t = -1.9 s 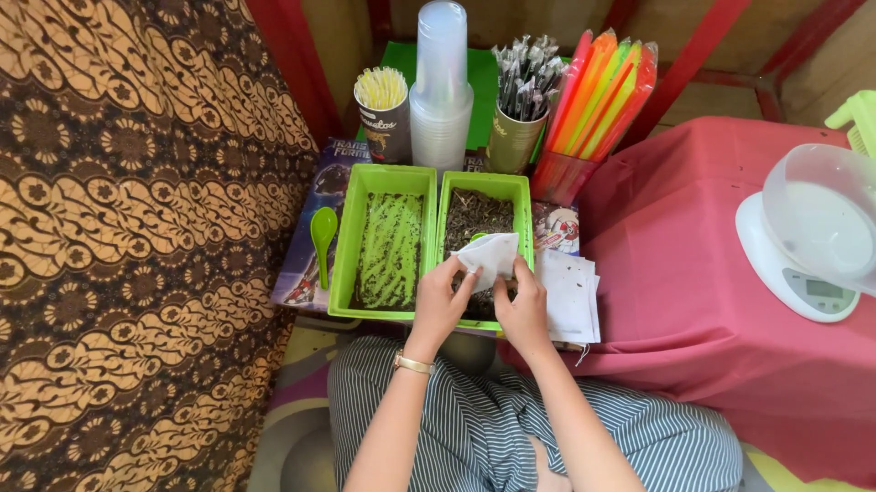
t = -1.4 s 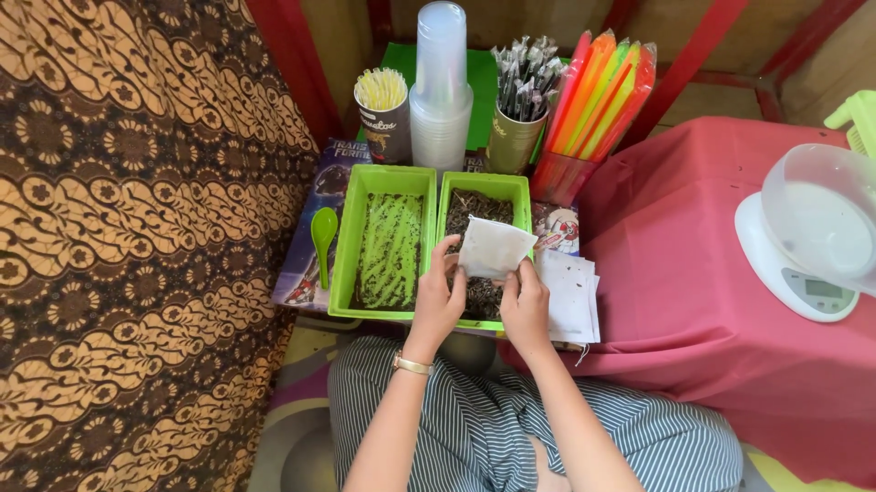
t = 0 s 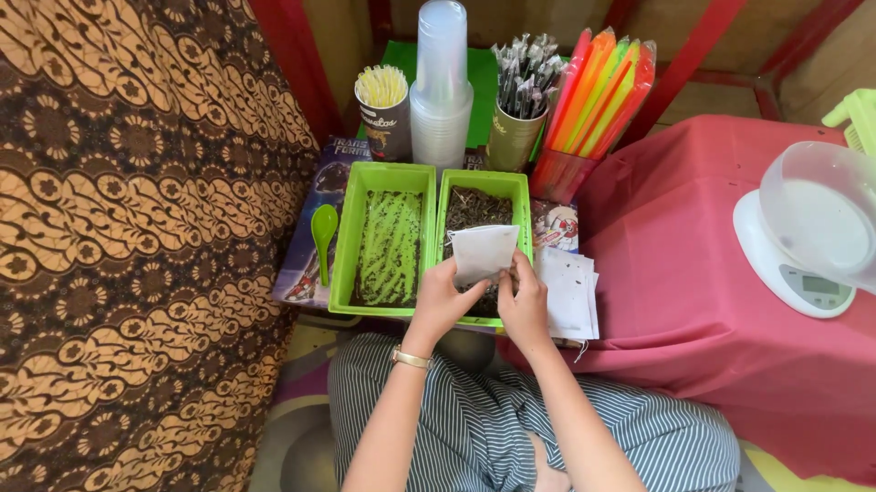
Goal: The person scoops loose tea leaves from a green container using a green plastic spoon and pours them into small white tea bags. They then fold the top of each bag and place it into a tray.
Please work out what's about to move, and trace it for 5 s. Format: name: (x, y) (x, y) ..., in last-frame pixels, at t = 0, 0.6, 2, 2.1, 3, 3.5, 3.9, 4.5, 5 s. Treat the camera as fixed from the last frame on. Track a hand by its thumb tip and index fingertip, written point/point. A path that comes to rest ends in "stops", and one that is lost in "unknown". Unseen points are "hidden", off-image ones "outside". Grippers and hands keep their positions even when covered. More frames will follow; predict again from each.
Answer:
white tea bag: (483, 254) (481, 254) (492, 276) (489, 277) (485, 284) (480, 275) (453, 261) stops
green plastic spoon: (485, 247) (485, 247) (485, 247) (485, 247) (485, 247) (495, 261) (498, 259) (499, 255) (491, 275)
left hand: (483, 280)/(484, 261) (483, 276)/(483, 262) (474, 278)/(477, 274) (475, 279)/(479, 272) (478, 293)/(487, 267) (475, 286)/(475, 257) (462, 271)/(446, 239) stops
right hand: (507, 275)/(505, 252) (497, 272)/(506, 244) (523, 280)/(510, 277) (529, 278)/(514, 276) (513, 292)/(491, 292) (533, 279)/(530, 271) (531, 285)/(535, 274) (527, 269)/(513, 258) (524, 282)/(511, 277)

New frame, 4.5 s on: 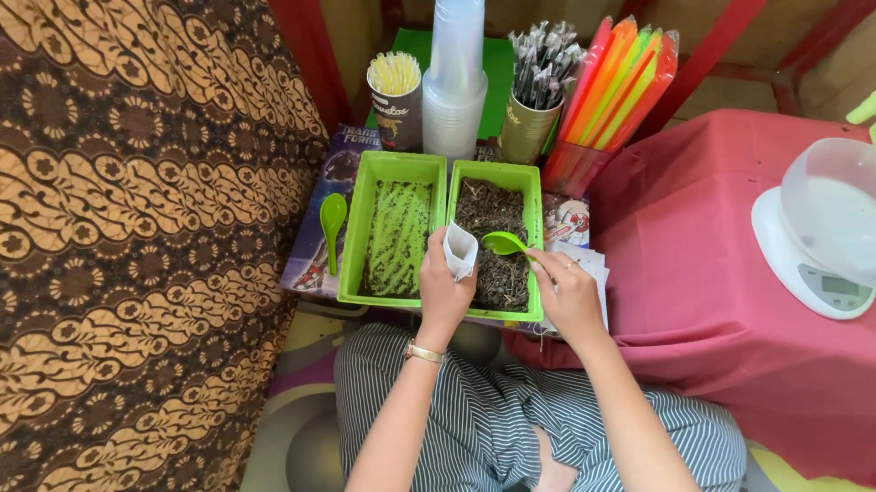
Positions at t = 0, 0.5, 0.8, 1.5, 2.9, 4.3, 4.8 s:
white tea bag: (460, 253) (459, 253) (459, 250) (456, 252) (489, 257) (477, 257) (484, 258)
green plastic spoon: (517, 247) (511, 267) (509, 275) (506, 275) (545, 244) (521, 258) (540, 253)
left hand: (470, 258)/(449, 229) (470, 259)/(449, 228) (469, 258)/(448, 228) (468, 253)/(446, 228) (487, 271)/(482, 244) (486, 257)/(502, 236) (499, 265)/(494, 247)
right hand: (537, 263)/(523, 252) (533, 276)/(520, 271) (538, 276)/(525, 270) (526, 284)/(513, 279) (599, 250)/(585, 247) (536, 260)/(532, 241) (500, 269)/(495, 265)

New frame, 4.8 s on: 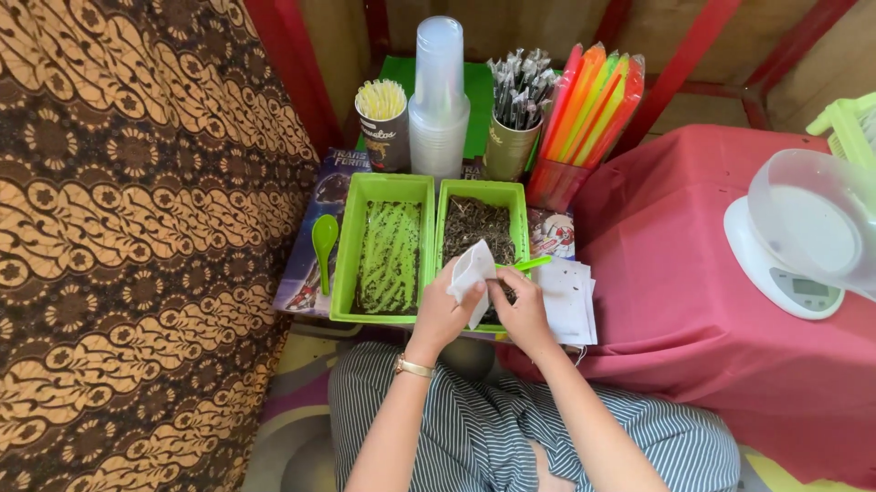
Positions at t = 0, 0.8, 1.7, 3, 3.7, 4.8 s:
white tea bag: (472, 273) (481, 262) (480, 263) (491, 280) stops
left hand: (485, 279)/(480, 262) (484, 291)/(484, 273) (481, 285)/(481, 267) (477, 291)/(484, 272) (474, 289)/(480, 282) (484, 298)/(482, 280)

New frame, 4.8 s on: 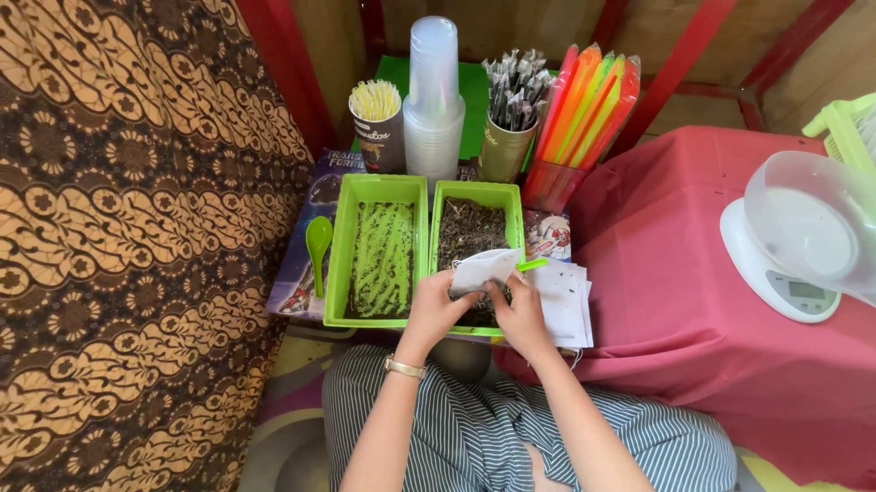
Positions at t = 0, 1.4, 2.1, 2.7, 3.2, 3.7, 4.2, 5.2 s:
white tea bag: (485, 272) (477, 276) (476, 287) (480, 290) (480, 289) (480, 282) (467, 283) (449, 265)
green plastic spoon: (523, 267) (523, 267) (523, 267) (523, 267) (523, 267) (523, 267) (495, 275) (482, 289)
left hand: (479, 296)/(477, 278) (475, 289)/(478, 274) (469, 295)/(471, 285) (471, 296)/(465, 292) (469, 299)/(471, 290) (475, 295)/(477, 253) (470, 292)/(476, 268) (466, 269)/(459, 256)
right hand: (489, 284)/(484, 274) (490, 285)/(485, 273) (498, 278)/(496, 265) (504, 293)/(499, 293) (511, 291)/(498, 292) (509, 288)/(499, 281) (518, 265)/(508, 246) (498, 296)/(489, 291)

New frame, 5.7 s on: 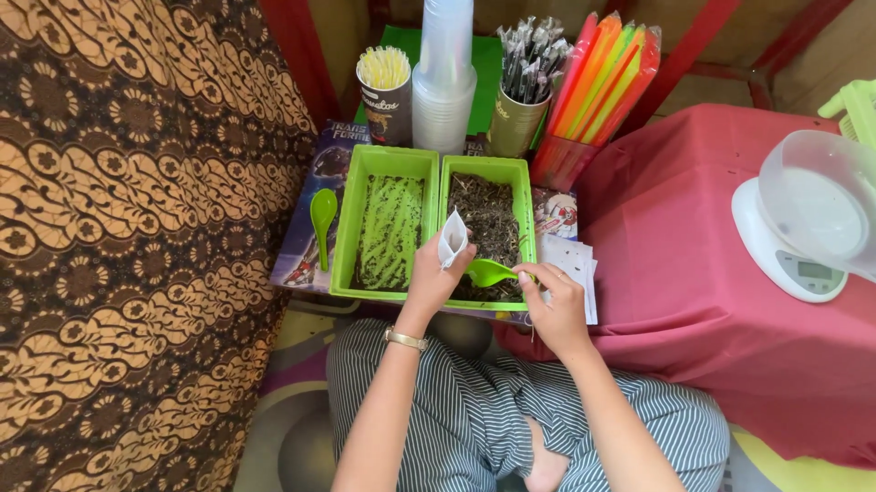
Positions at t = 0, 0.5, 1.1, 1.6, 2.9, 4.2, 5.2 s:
white tea bag: (452, 239) (453, 241) (451, 241) (450, 239) (488, 246) (467, 247) (490, 244)
green plastic spoon: (502, 273) (503, 273) (513, 272) (503, 273) (564, 246) (506, 255) (559, 240)
left hand: (474, 246)/(469, 234) (474, 244)/(470, 234) (472, 246)/(468, 236) (471, 244)/(468, 235) (487, 262)/(479, 228) (483, 244)/(489, 225) (477, 266)/(476, 219)
right hand: (524, 273)/(513, 272) (526, 270)/(514, 270) (551, 263)/(538, 259) (525, 269)/(514, 267) (613, 244)/(603, 241) (536, 253)/(534, 242) (496, 267)/(499, 251)

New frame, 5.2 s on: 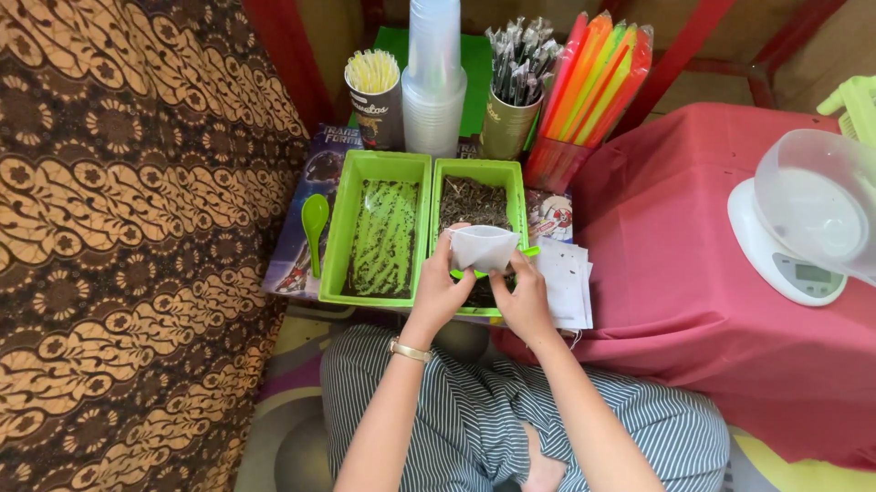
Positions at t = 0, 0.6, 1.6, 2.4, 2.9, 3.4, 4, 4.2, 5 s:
white tea bag: (483, 249) (492, 237) (487, 243) (496, 252) (493, 242) (493, 252) (491, 255) (489, 259) (490, 274)
left hand: (471, 271)/(469, 223) (473, 268)/(471, 233) (490, 269)/(481, 272) (484, 268)/(487, 263) (473, 261)/(475, 242) (492, 279)/(483, 243) (492, 277)/(491, 259) (488, 276)/(484, 268) (469, 283)/(501, 250)
right hand: (491, 271)/(493, 255) (505, 267)/(503, 253) (503, 268)/(511, 250) (506, 262)/(503, 258) (507, 261)/(509, 253) (503, 262)/(503, 263) (507, 254)/(508, 248) (509, 267)/(502, 261) (522, 281)/(505, 277)

